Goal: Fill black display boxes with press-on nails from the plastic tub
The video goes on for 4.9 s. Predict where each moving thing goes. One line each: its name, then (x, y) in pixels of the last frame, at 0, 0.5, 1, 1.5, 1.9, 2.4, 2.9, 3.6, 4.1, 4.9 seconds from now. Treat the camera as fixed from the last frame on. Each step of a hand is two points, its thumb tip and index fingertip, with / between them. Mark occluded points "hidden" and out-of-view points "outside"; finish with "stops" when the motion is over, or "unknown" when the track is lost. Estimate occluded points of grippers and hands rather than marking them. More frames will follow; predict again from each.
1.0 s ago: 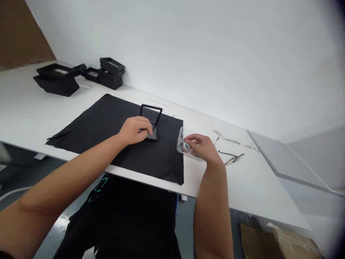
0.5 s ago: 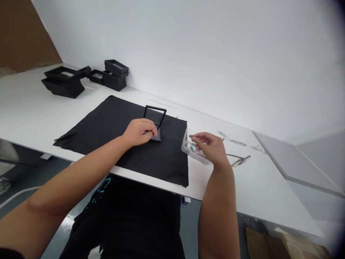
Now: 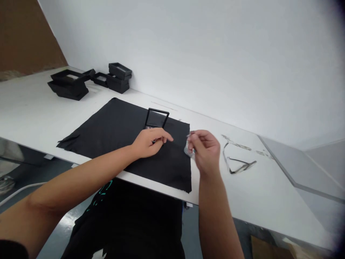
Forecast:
teal press-on nail: (189, 135) (184, 136) (178, 137) (172, 138) (170, 135) (170, 134) (171, 133) (175, 138) (175, 137) (176, 150)
left hand: (159, 139)/(172, 140) (168, 148)/(172, 144) (170, 143)/(178, 138) (171, 141)/(176, 137) (172, 139)/(176, 134) (172, 138)/(170, 133) (172, 140)/(169, 134) (175, 141)/(173, 142) (175, 140)/(174, 141) (174, 158)/(172, 153)
right hand: (192, 133)/(192, 135) (164, 145)/(162, 146) (166, 141)/(168, 143) (166, 141)/(166, 141) (165, 139)/(163, 141) (166, 138)/(165, 141) (205, 137)/(203, 134) (172, 144)/(172, 132) (174, 141)/(175, 136) (175, 152)/(174, 151)

